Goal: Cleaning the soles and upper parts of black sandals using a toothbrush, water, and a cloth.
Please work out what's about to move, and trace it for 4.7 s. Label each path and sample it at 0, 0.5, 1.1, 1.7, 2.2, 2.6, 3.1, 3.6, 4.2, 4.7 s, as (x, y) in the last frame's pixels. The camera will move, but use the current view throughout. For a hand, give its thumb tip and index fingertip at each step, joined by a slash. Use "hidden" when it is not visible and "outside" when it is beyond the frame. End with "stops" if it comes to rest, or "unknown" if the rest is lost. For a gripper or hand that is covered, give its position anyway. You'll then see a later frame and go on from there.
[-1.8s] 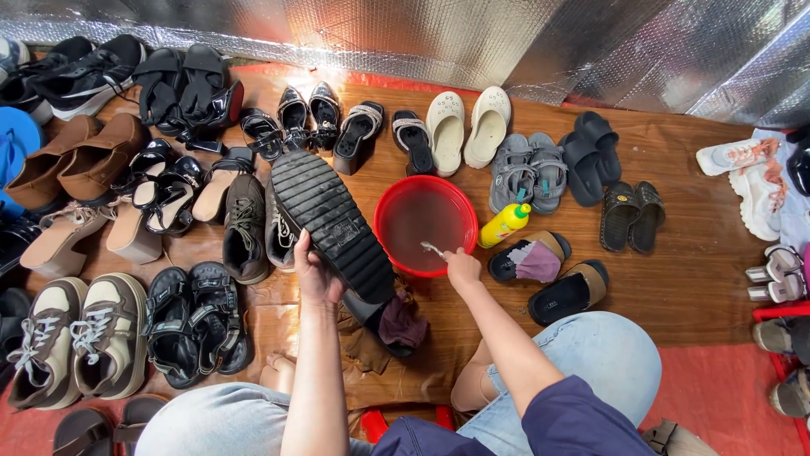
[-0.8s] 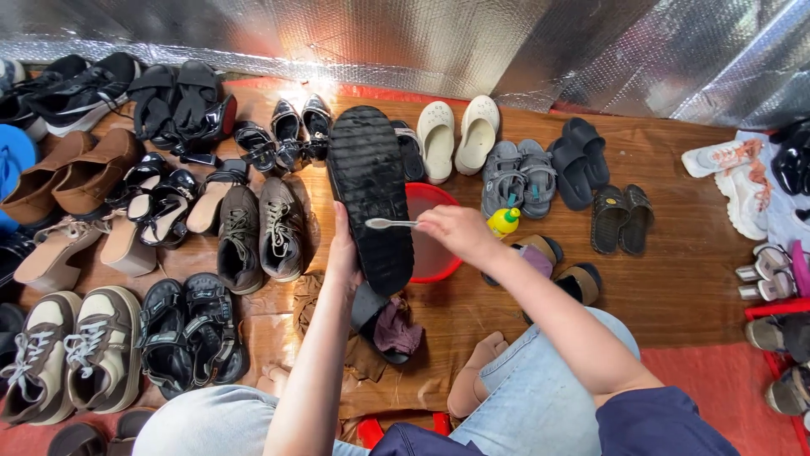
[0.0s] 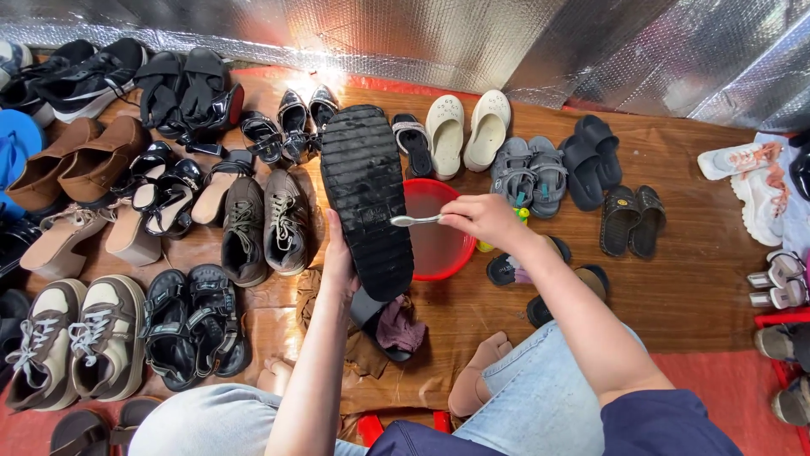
black slide sandal: (367, 203) (366, 204) (393, 212) (384, 210) (373, 209) (368, 211) (371, 204) (370, 207) (379, 210) (413, 225)
white toothbrush: (428, 220) (427, 211) (400, 234) (427, 219) (436, 211) (435, 219) (406, 246) (396, 242) (435, 207) (419, 231)
left hand: (323, 212)/(361, 208) (322, 215)/(365, 208) (348, 222)/(380, 224) (340, 214)/(379, 214) (322, 216)/(367, 209) (321, 219)/(365, 213) (321, 218)/(363, 204) (327, 218)/(368, 208) (334, 221)/(371, 215) (372, 222)/(399, 227)
right hand: (443, 217)/(442, 218) (442, 214)/(439, 216) (420, 231)/(420, 235) (445, 217)/(442, 221) (450, 212)/(449, 213) (448, 218)/(448, 221) (420, 242)/(422, 242) (410, 241)/(415, 239) (449, 210)/(455, 212) (432, 228)/(435, 230)

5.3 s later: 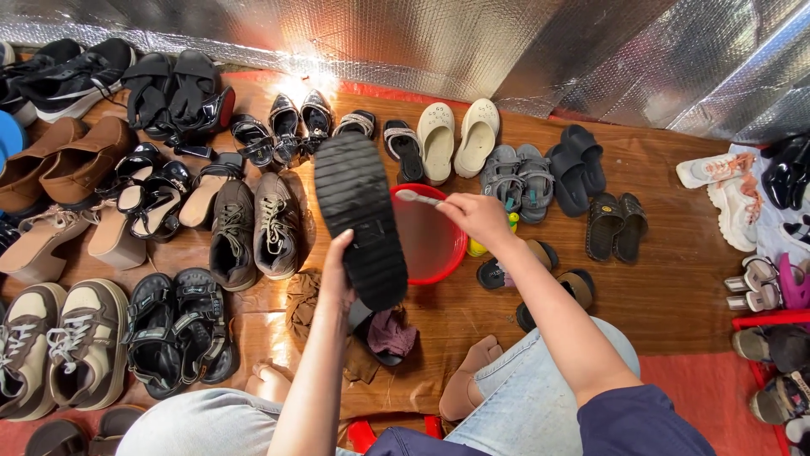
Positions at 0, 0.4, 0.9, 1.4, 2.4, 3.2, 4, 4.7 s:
black slide sandal: (361, 220) (349, 215) (373, 219) (377, 213) (375, 208) (356, 228) (372, 224) (371, 225)
white toothbrush: (430, 201) (446, 269) (428, 211) (402, 230) (408, 209) (442, 264) (391, 211) (374, 226)
left hand: (347, 229)/(358, 228) (343, 230)/(343, 217) (375, 242)/(369, 222) (386, 246)/(376, 224) (384, 250)/(374, 226) (341, 234)/(344, 229) (369, 235)/(335, 215) (367, 235)/(336, 213)
right hand: (440, 204)/(445, 210) (456, 265)/(457, 267) (446, 222)/(441, 234) (416, 242)/(421, 254) (418, 228)/(426, 242) (450, 250)/(455, 265) (404, 229)/(409, 236) (384, 241)/(395, 247)

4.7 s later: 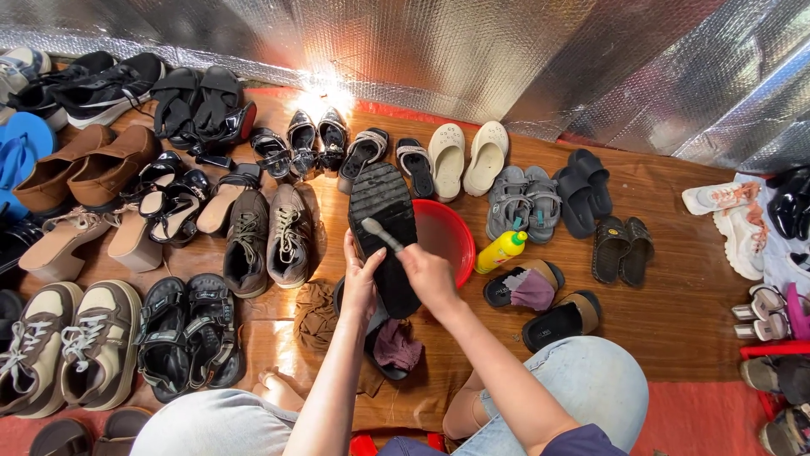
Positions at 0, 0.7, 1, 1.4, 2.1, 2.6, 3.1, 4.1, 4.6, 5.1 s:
black slide sandal: (385, 238) (388, 243) (378, 246) (380, 249) (393, 246) (397, 250) (388, 249) (385, 252) (398, 259) (403, 264)
white toothbrush: (389, 239) (381, 242) (442, 252) (437, 242) (406, 215) (430, 211) (403, 223) (435, 220) (394, 243) (409, 249)
left hand: (381, 248)/(352, 226) (382, 252)/(353, 229) (374, 252)/(344, 231) (378, 254)/(347, 235) (396, 262)/(367, 232) (398, 263)/(370, 234) (388, 260)/(363, 234) (383, 258)/(359, 234) (390, 259)/(370, 233) (393, 262)/(378, 238)
right hand: (397, 254)/(408, 261) (394, 252)/(405, 261) (449, 261)/(453, 269) (444, 260)/(441, 257) (412, 234)/(413, 238) (433, 229)/(433, 235) (403, 244)/(409, 247) (444, 234)/(435, 242) (407, 248)/(413, 252) (419, 258)/(427, 269)

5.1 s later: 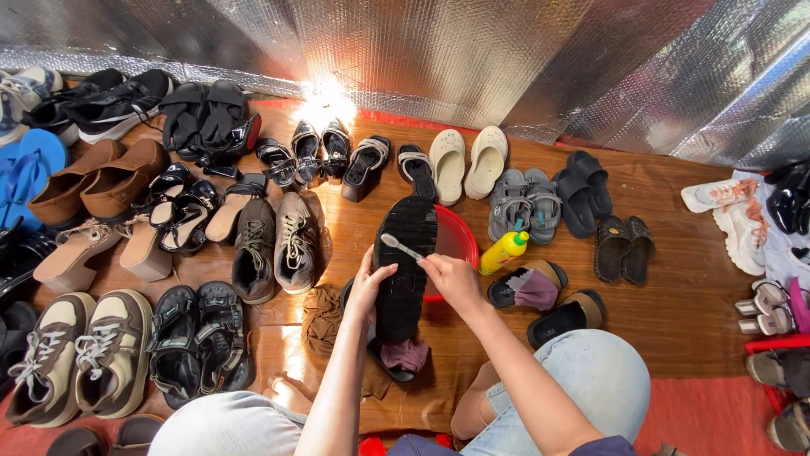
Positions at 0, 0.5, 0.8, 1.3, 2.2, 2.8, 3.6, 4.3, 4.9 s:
black slide sandal: (404, 267) (401, 264) (392, 256) (393, 255) (405, 263) (407, 262) (405, 264) (391, 259) (395, 260)
white toothbrush: (409, 252) (433, 247) (434, 249) (442, 237) (446, 228) (434, 228) (434, 226) (418, 247) (454, 234)
left hand: (393, 266)/(379, 242) (392, 262)/(376, 238) (387, 262)/(367, 237) (387, 267)/(365, 240) (399, 279)/(378, 244) (400, 279)/(379, 243) (402, 281)/(377, 246) (385, 270)/(362, 242) (388, 270)/(366, 244)
right hand: (419, 261)/(427, 271) (443, 260)/(446, 269) (443, 264)/(440, 271) (449, 253)/(445, 266) (449, 246)/(442, 262) (441, 249)/(436, 263) (441, 252)/(434, 258) (423, 265)/(424, 278) (459, 253)/(451, 267)

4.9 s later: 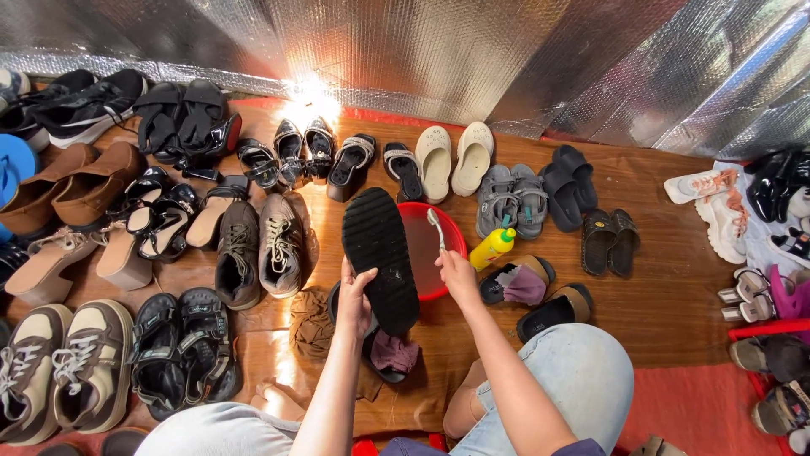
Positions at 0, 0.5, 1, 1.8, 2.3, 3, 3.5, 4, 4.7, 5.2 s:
black slide sandal: (381, 261) (392, 251) (348, 279) (382, 288) (338, 263) (307, 255) (321, 259) (336, 255) (382, 266) (368, 263)
white toothbrush: (439, 233) (412, 258) (427, 242) (408, 242) (409, 310) (425, 343) (440, 373) stops
purple cloth: (394, 353) (394, 353) (394, 353) (394, 353) (394, 353) (383, 349) (397, 357) (399, 349) (401, 281) (425, 337)
left hand: (374, 271)/(351, 245) (376, 255)/(352, 248) (309, 272)/(324, 266) (365, 275)/(370, 277) (329, 259)/(331, 254) (279, 258)/(305, 246) (288, 259)/(318, 247) (299, 253)/(339, 242) (353, 261)/(385, 260) (336, 254)/(368, 255)
right hand: (445, 252)/(438, 266) (390, 287)/(404, 268) (430, 265)/(430, 257) (415, 247)/(419, 248) (421, 313)/(423, 314) (394, 350)/(396, 340) (397, 341)/(398, 342) (397, 304)/(386, 303) (358, 271)/(364, 238) (408, 317)/(398, 305)

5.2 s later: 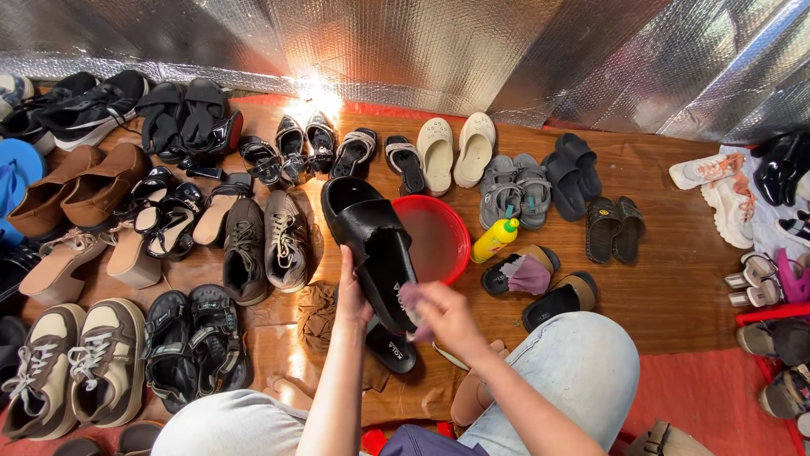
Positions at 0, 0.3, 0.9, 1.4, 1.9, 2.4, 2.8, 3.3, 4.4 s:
black slide sandal: (372, 255) (375, 256) (406, 265) (410, 272) (389, 260) (411, 284) (422, 277) (400, 264) (414, 279)
purple cloth: (416, 308) (402, 266) (394, 193) (405, 206) (404, 311) (406, 204) (428, 210) (429, 237) (441, 198)
left hand: (340, 247)/(372, 247) (352, 246)/(385, 246) (380, 264)/(403, 268) (382, 271)/(405, 274) (365, 260)/(391, 264) (386, 269)/(406, 283) (401, 272)/(408, 267) (402, 265)/(389, 244) (373, 263)/(408, 269)
right hand: (413, 307)/(403, 295) (394, 296)/(397, 270) (381, 269)/(388, 199) (379, 285)/(393, 261) (416, 343)/(414, 339) (429, 216)/(418, 214) (467, 237)/(459, 225) (420, 268)/(422, 264) (436, 220)/(436, 223)

